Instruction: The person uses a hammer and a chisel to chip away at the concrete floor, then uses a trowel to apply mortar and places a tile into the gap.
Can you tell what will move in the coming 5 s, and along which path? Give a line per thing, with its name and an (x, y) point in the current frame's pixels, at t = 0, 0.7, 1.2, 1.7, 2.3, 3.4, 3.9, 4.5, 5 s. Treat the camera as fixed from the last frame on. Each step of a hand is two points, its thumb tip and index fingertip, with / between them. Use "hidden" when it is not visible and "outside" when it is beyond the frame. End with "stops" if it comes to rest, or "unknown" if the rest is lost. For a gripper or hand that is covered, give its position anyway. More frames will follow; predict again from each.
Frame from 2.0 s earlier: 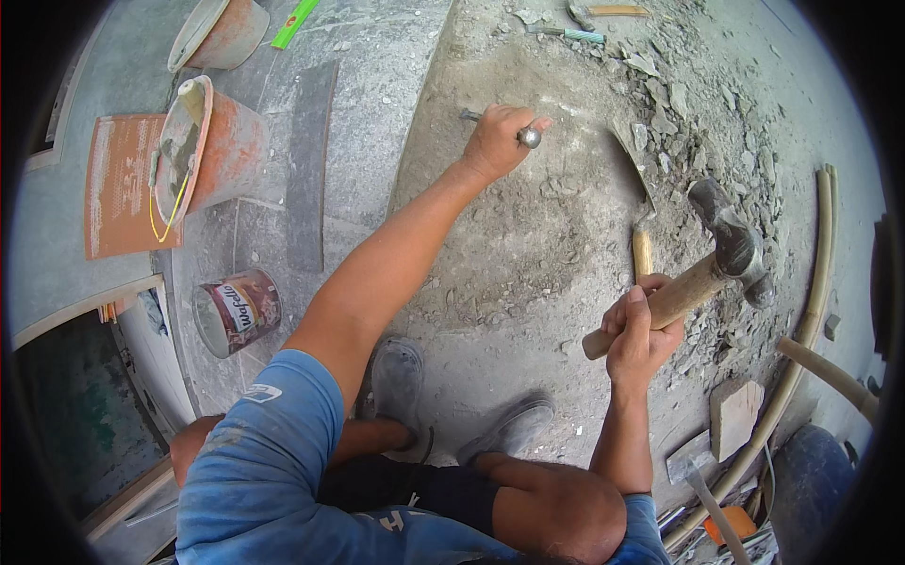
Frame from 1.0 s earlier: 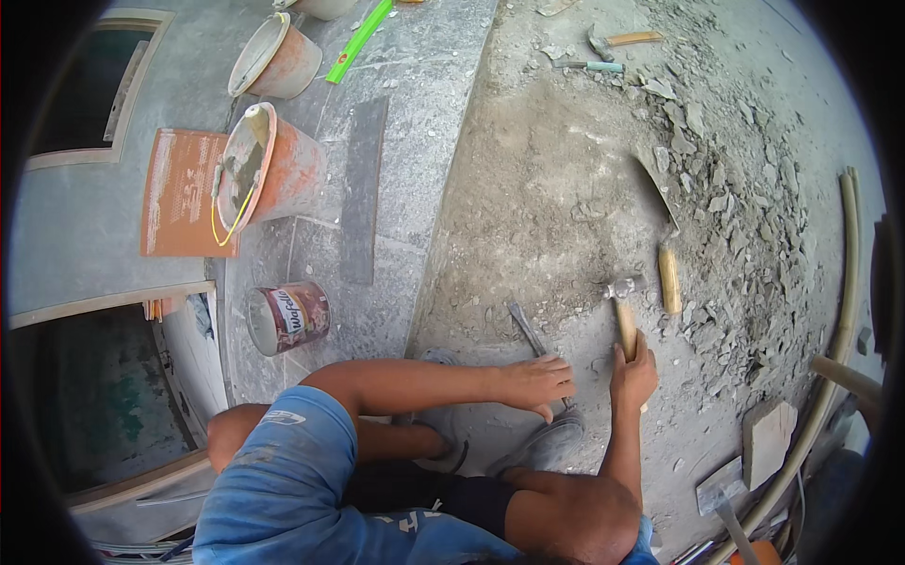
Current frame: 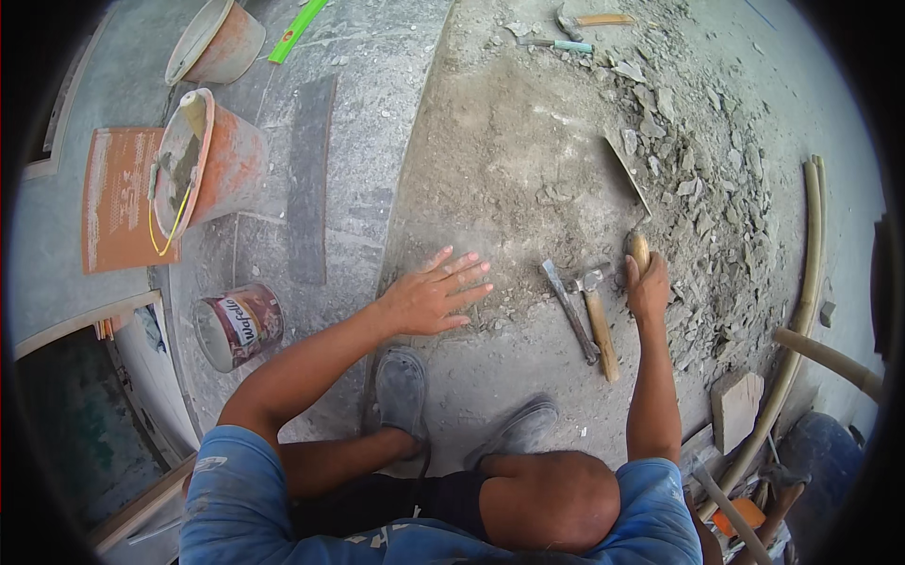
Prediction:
pointed trowel with wooden handle: (639, 202) (654, 209) (521, 244) (571, 206) (523, 147) (547, 144) (643, 231) (647, 248) (647, 248)
long grey tile strip: (308, 179) (308, 179) (308, 179) (308, 179) (308, 179) (308, 179) (290, 178) (428, 143) (457, 110)
left hand: (465, 305)/(475, 257) (384, 96)/(343, 85) (426, 89)/(414, 65) (388, 156)/(375, 130) (386, 152)/(376, 128) (384, 159)/(363, 133) (315, 211)/(268, 197) (430, 214)/(360, 167) (431, 170)/(412, 139)
right hand: (620, 262)/(641, 261) (606, 273)/(617, 255) (530, 307)/(544, 280) (565, 255)/(585, 233) (540, 190)/(556, 171) (566, 195)/(581, 178) (650, 274)/(665, 256) (503, 233)/(528, 202) (419, 129)/(469, 117)

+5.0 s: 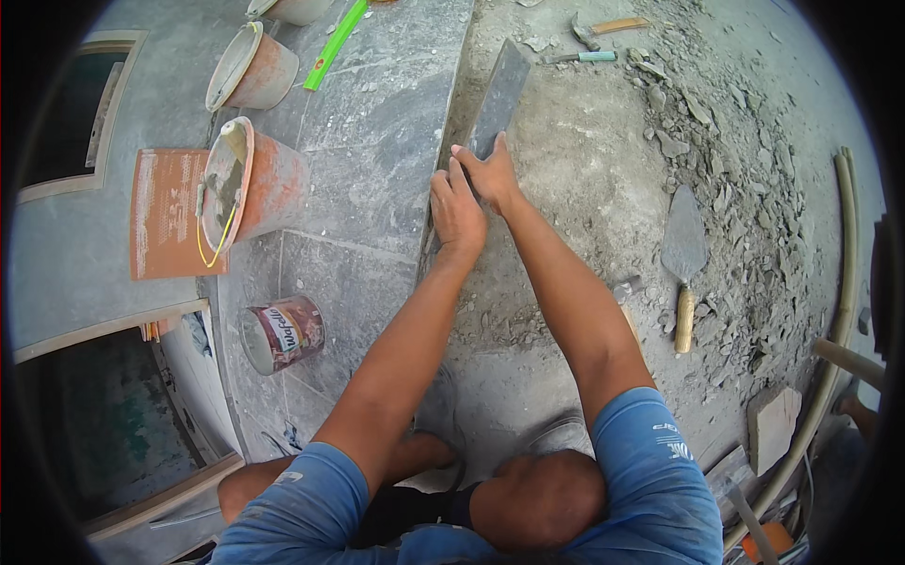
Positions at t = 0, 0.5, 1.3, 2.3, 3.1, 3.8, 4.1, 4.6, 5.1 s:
long grey tile strip: (484, 130) (462, 139) (455, 139) (463, 120) (459, 129) (463, 128) (460, 127) (472, 120) (475, 103)
left hand: (469, 187)/(449, 157) (459, 244)/(451, 248) (448, 225)/(455, 236) (444, 212)/(453, 222) (445, 212)/(450, 217) (443, 209)/(445, 215) (438, 206)/(444, 213) (430, 220)/(413, 182) (431, 210)/(431, 169)
right hand: (456, 148)/(505, 134) (448, 129)/(484, 118) (444, 151)/(467, 133) (444, 148)/(460, 123) (473, 153)/(493, 132) (489, 189)/(511, 163) (485, 189)/(505, 165) (432, 165)/(453, 143) (434, 152)/(446, 129)

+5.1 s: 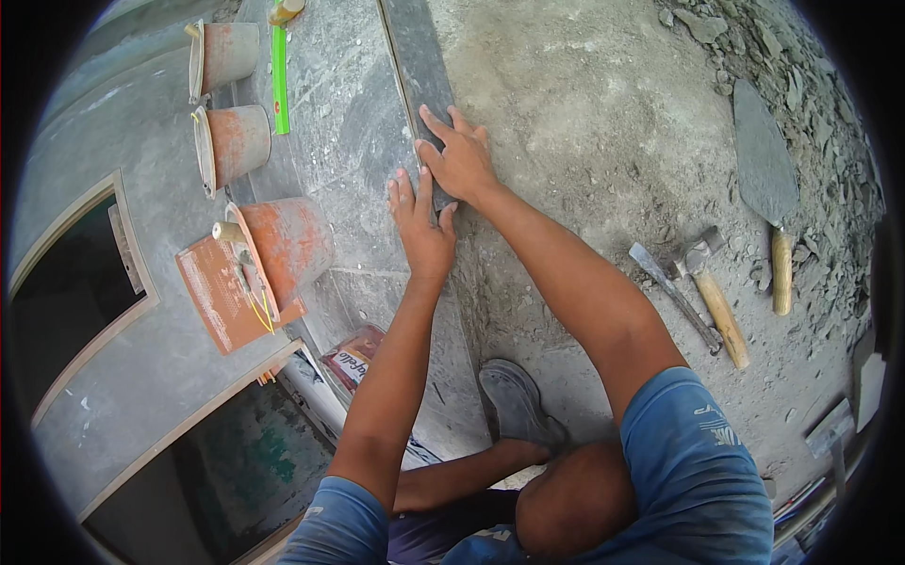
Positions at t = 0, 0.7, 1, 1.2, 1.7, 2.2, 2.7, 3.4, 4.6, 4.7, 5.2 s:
ball-peen hammer with wooden handle: (714, 301) (714, 301) (714, 301) (714, 301) (714, 301) (714, 301) (714, 301) (714, 301) (710, 302) (710, 298) (703, 358)
steel chisel: (676, 297) (676, 297) (676, 297) (676, 297) (676, 297) (676, 297) (676, 297) (676, 297) (676, 307) (676, 301) (660, 379)
long grey tile strip: (424, 78) (425, 105) (427, 106) (430, 100) (429, 111) (425, 99) (434, 98) (663, 63) (811, 94) stops
right hand: (420, 147)/(424, 113) (443, 133)/(440, 111) (447, 127)/(445, 107) (452, 129)/(444, 112) (473, 195)/(462, 151) (459, 185)/(448, 145) (468, 186)/(461, 141) (701, 175)/(699, 151) (689, 315)/(730, 273) (692, 312)/(729, 274) (684, 337)/(718, 319)

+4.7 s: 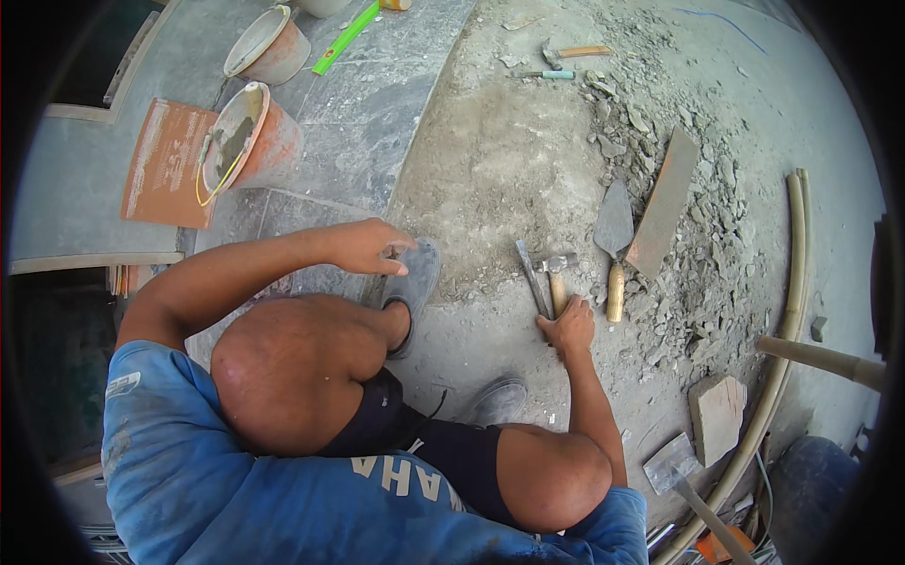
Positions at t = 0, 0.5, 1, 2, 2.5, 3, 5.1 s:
ball-peen hammer with wooden handle: (559, 291) (561, 260) (518, 149) (445, 110) (482, 120) (489, 127) (496, 181)
steel chisel: (534, 282) (545, 257) (441, 128) (438, 96) (438, 96) (436, 105) (430, 109)
left hand: (401, 273)/(412, 247) (505, 242)/(508, 279) (470, 140)/(474, 151) (457, 111)/(462, 110) (457, 108)/(463, 109) (450, 119)/(456, 118) (442, 122)/(454, 118)
right hand: (540, 318)/(574, 298) (542, 280)/(565, 282) (521, 174)/(528, 186) (456, 145)/(470, 141) (474, 145)/(477, 145) (460, 134)/(474, 120) (469, 174)/(464, 161)

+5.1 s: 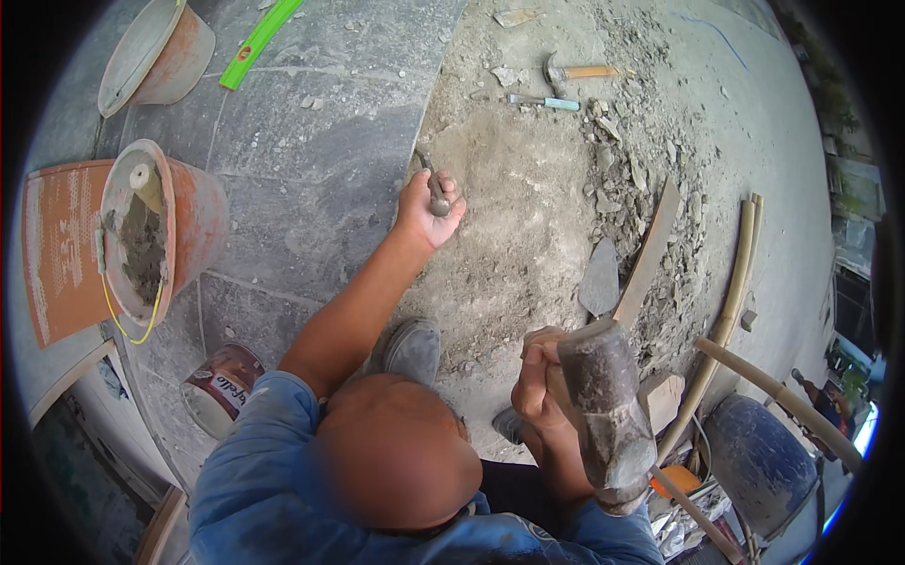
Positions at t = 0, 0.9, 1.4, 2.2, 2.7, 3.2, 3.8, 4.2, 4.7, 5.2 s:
ball-peen hammer with wooden handle: (583, 403) (427, 333) (432, 341) (461, 339) (506, 322) (441, 279) (491, 322) (535, 375) (507, 265) (527, 267)
steel chisel: (431, 182) (416, 175) (418, 185) (419, 180) (426, 208) (417, 191) (435, 189) (450, 183) (462, 171) (455, 174)
left hand: (425, 170)/(444, 171) (414, 163)/(426, 170) (419, 170)/(432, 180) (415, 167)/(428, 180) (421, 190)/(434, 205) (417, 177)/(427, 193) (431, 179)/(445, 195) (448, 171)/(462, 185) (460, 163)/(475, 172) (449, 159)/(464, 166)
right hand: (531, 352)/(533, 346) (444, 321)/(456, 305) (455, 336)/(466, 319) (456, 318)/(467, 301) (494, 331)/(507, 316) (456, 316)/(464, 296) (489, 325)/(502, 309) (500, 345)/(514, 329) (507, 289)/(502, 291) (508, 290)/(511, 286)

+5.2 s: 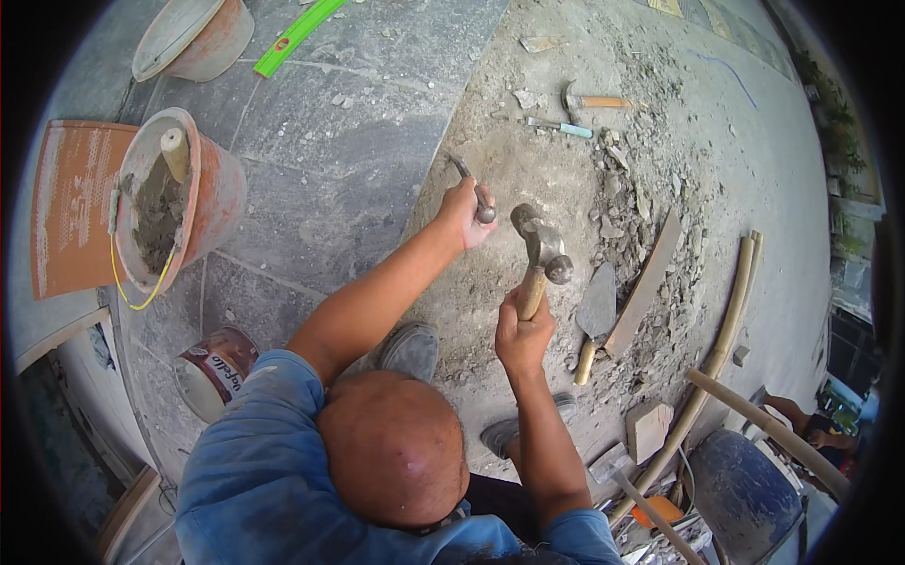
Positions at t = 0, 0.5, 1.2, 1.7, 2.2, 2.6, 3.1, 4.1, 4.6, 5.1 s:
ball-peen hammer with wooden handle: (533, 282) (541, 338) (594, 378) (562, 388) (565, 365) (505, 306) (490, 311) (568, 393) (535, 400) (550, 446)
steel chisel: (472, 188) (457, 192) (465, 205) (469, 195) (460, 219) (475, 208) (463, 202) (448, 229) (455, 219) (463, 216)
left hand: (468, 174)/(481, 182) (454, 180)/(468, 195) (464, 196)/(478, 207) (469, 184)/(478, 196) (463, 205)/(470, 218) (474, 200)/(484, 211) (465, 197)/(475, 213) (451, 219)/(460, 231) (453, 210)/(462, 221) (466, 208)/(474, 218)
right hand: (513, 302)/(516, 299) (515, 327)/(515, 326) (545, 355)/(546, 357) (510, 329)/(506, 329) (524, 347)/(522, 349) (497, 331)/(501, 329) (480, 333)/(485, 328) (532, 378)/(528, 379) (493, 369)/(490, 372) (498, 355)/(495, 354)

